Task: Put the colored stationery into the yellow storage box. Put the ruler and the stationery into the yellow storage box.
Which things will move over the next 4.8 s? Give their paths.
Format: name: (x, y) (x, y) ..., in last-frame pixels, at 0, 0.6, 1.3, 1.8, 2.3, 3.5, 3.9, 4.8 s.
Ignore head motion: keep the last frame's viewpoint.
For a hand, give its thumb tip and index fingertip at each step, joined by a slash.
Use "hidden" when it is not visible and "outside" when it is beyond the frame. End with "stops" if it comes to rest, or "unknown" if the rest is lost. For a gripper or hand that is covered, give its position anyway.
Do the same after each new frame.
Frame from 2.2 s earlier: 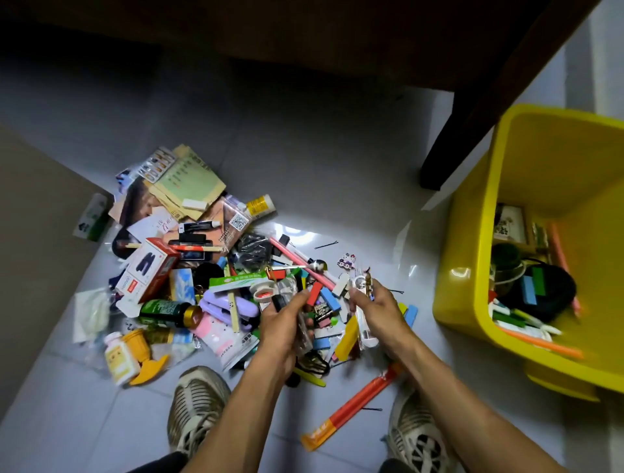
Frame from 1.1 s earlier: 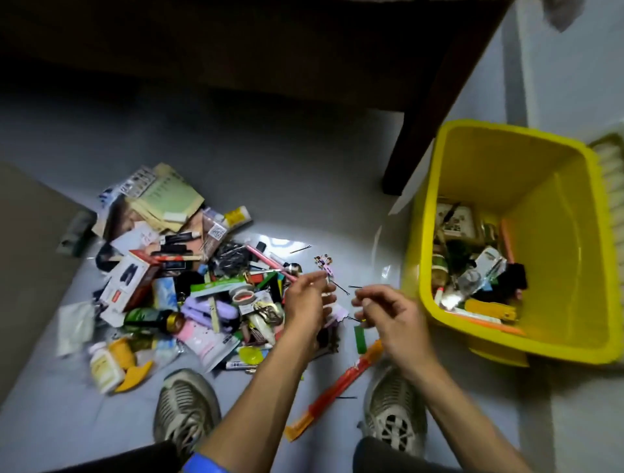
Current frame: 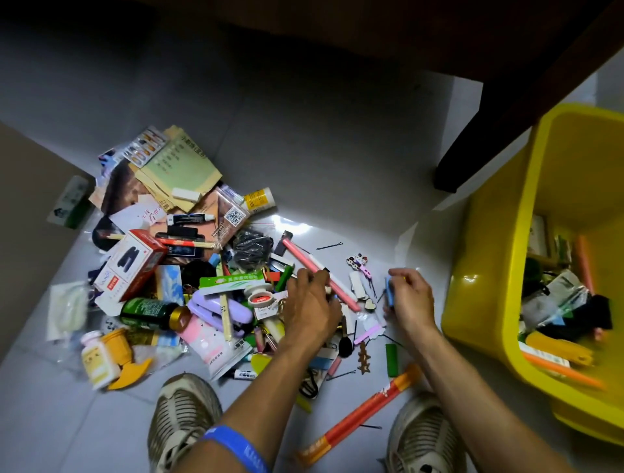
handful of small clips and stationery: (349, 297) (339, 293) (491, 260) (549, 299) (549, 299) hidden hidden hidden
long pink wrapped stick: (320, 273) (332, 259) (346, 218) (346, 218) (346, 218) (278, 267) (298, 265) (312, 264)
bunch of stationery with purple stapler and green packet: (226, 304) (226, 304) (226, 304) (226, 304) (226, 304) (253, 287) (273, 298) (285, 294)
left hand: (334, 292)/(325, 272) (325, 276)/(334, 272) (541, 262)/(580, 260) outside (379, 224)/(389, 219) (240, 264)/(222, 260) (253, 260)/(248, 253) (268, 253)/(261, 246)
right hand: (393, 280)/(385, 272) (340, 287)/(328, 280) (573, 274)/(542, 241) outside (424, 248)/(411, 236) (252, 255)/(251, 251) (266, 253)/(256, 256) (274, 254)/(273, 254)

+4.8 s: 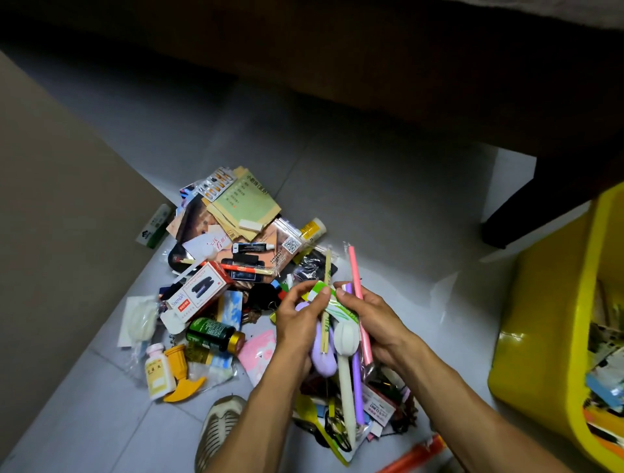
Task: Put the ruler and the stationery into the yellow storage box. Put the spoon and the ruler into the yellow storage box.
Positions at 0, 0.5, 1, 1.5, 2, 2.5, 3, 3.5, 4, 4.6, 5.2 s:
long pink wrapped stick: (360, 304) (387, 301) (456, 300) outside (605, 375) stops
bunch of stationery with purple stapler and green packet: (335, 332) (350, 326) (422, 333) outside (619, 378) stops
small metal spoon: hidden hidden hidden hidden hidden hidden hidden hidden hidden (360, 330) (376, 327)
left hand: (327, 291)/(321, 284) (342, 290)/(338, 277) (429, 293)/(427, 276) outside outside (401, 293)/(407, 288) (327, 344)/(333, 334) (353, 342)/(355, 318) (335, 334)/(348, 328) (335, 311)/(337, 297) (367, 342)/(370, 324)
right hand: (334, 294)/(329, 292) (363, 288)/(351, 282) (454, 291)/(428, 280) outside outside (463, 314)/(456, 305) (381, 369)/(373, 341) (392, 360)/(387, 346) (367, 360)/(380, 341) (384, 344)/(381, 346) (379, 340)/(374, 341)

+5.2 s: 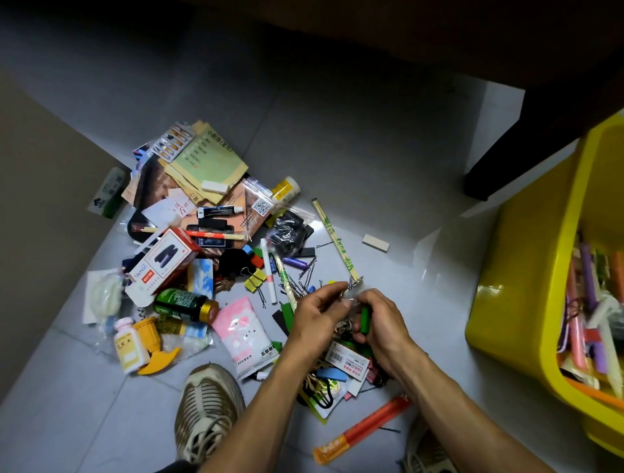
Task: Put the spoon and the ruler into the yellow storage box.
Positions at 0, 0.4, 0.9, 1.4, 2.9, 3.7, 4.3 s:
wrapped chopsticks with green print: (335, 240) (335, 240) (335, 240) (335, 240) (326, 238) outside outside
wrapped chopsticks with green print: (286, 283) (286, 283) (286, 283) (286, 283) (293, 292) (570, 253) hidden
small metal spoon: (353, 287) (365, 270) (384, 276) (360, 233) (337, 249) outside hidden
left hand: (344, 302)/(346, 284) (341, 293)/(351, 278) (356, 305)/(363, 304) (333, 293)/(326, 292) (298, 316)/(298, 308) (623, 297)/outside (441, 254)/(479, 265)
right hand: (357, 300)/(351, 301) (346, 282)/(339, 286) (360, 294)/(358, 296) (372, 249)/(370, 239) (342, 266)/(348, 266) outside (621, 311)/(535, 291)

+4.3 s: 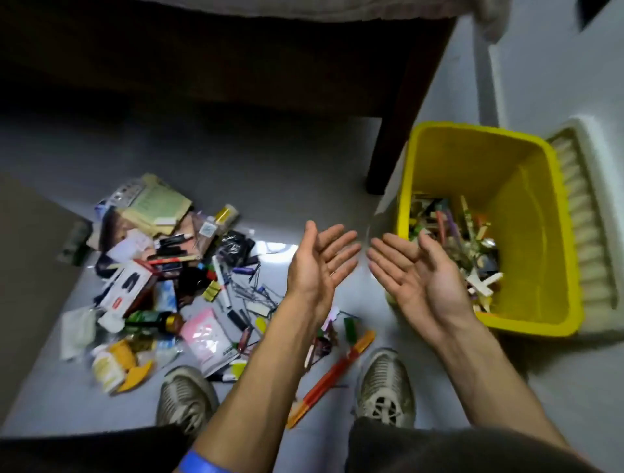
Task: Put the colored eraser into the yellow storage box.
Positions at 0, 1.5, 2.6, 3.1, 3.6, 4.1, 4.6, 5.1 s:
handful of red, green and yellow erasers: hidden (274, 328) (260, 320) (245, 326) (267, 318) (264, 331) (293, 292) (417, 252)
handful of blue, white and red erasers: (309, 307) (309, 307) (309, 307) (309, 307) (309, 307) (311, 304) (336, 267) (479, 258)
left hand: (312, 224)/(345, 229) (286, 351)/(282, 337) (261, 316)/(245, 312) (240, 321)/(235, 311) (272, 309)/(253, 316) (257, 311)/(257, 309) (288, 271)/(287, 263) (455, 216)/(474, 232)
right hand: (416, 234)/(381, 238) (295, 326)/(291, 318) (294, 331)/(295, 327) (300, 323)/(298, 320) (289, 354)/(276, 343) (304, 307)/(308, 299) (320, 259)/(316, 270) (501, 242)/(478, 247)

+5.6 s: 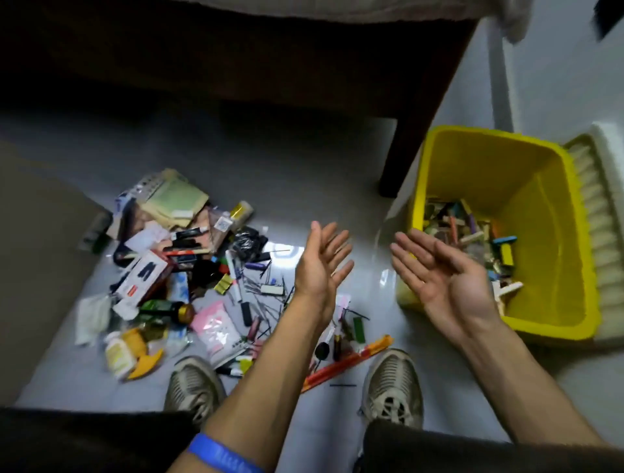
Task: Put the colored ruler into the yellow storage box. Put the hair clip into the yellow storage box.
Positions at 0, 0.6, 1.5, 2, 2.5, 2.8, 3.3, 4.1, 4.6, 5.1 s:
long red and orange ruler packet: (346, 363) (346, 363) (363, 340) (380, 335) (360, 282) (362, 291) (449, 239) (478, 251) stops
green and white sachet: (259, 327) (259, 327) (259, 327) (259, 327) (299, 254) (315, 250) (422, 148) hidden hidden hidden
handful of hair clips: hidden hidden hidden (328, 345) (328, 345) (328, 345) (328, 345) (328, 345) (332, 338) (330, 327)
left hand: (317, 225)/(338, 228) (257, 322)/(261, 316) (272, 351)/(271, 338) (283, 321)/(286, 318) (305, 283)/(302, 276) (320, 280)/(309, 274) (402, 206)/(395, 208) (287, 271)/(296, 270) (332, 348)/(320, 331) (326, 333)/(318, 326)
right hand: (432, 246)/(408, 236) (308, 347)/(304, 339) (341, 345)/(335, 335) (347, 325)/(356, 324) (339, 274)/(332, 267) (341, 267)/(334, 257) (452, 203)/(443, 189) (338, 282)/(329, 278) (341, 341)/(342, 336) (331, 336)/(333, 325)

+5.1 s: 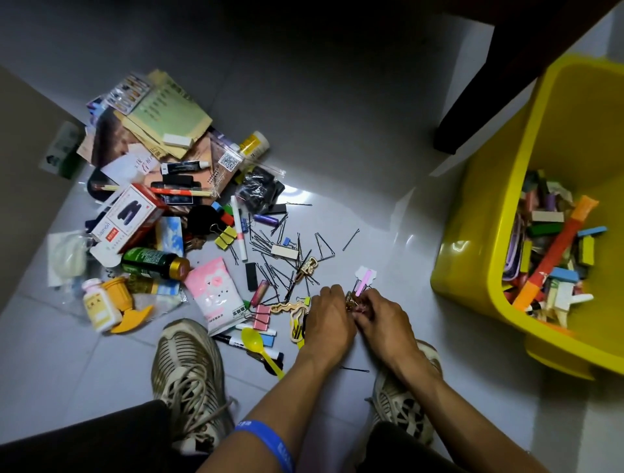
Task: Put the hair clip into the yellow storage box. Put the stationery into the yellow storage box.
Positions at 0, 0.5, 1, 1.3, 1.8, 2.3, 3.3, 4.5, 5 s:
handful of hair clips: (353, 302) (342, 285) (592, 239) (611, 217) hidden hidden hidden hidden hidden
handful of markers and clips: (252, 343) (252, 343) (252, 343) (252, 343) (252, 343) (264, 350) (287, 302) (325, 233) outside
left hand: (349, 311)/(340, 300) (340, 283)/(353, 270) outside (535, 163)/(523, 188) (292, 271)/(302, 273) (255, 295)/(253, 291) (278, 299)/(255, 276) (318, 220)/(325, 203) outside
right hand: (354, 314)/(357, 302) (348, 288)/(341, 276) outside/(608, 213) outside/(582, 224) (357, 364)/(354, 355) (331, 316)/(336, 317) (323, 294)/(327, 266) (336, 236)/(322, 218) outside

